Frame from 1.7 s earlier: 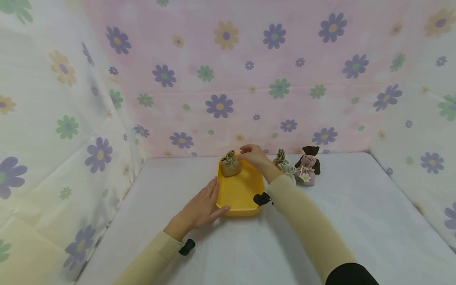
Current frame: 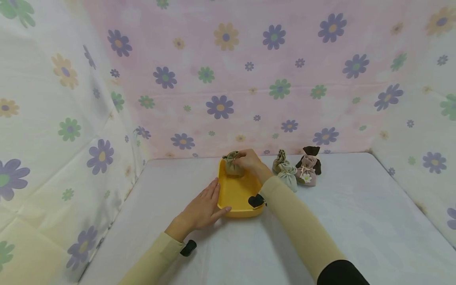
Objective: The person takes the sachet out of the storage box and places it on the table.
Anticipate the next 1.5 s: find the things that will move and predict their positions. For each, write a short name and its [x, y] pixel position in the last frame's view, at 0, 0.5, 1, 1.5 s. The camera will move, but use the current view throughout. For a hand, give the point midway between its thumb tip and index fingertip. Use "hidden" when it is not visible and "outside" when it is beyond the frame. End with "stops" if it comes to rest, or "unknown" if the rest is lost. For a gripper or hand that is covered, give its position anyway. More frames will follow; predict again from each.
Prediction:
olive green drawstring sachet: [233, 165] [234, 162] [242, 167] [270, 177]
right hand: [228, 161] [229, 158] [237, 162] [267, 171]

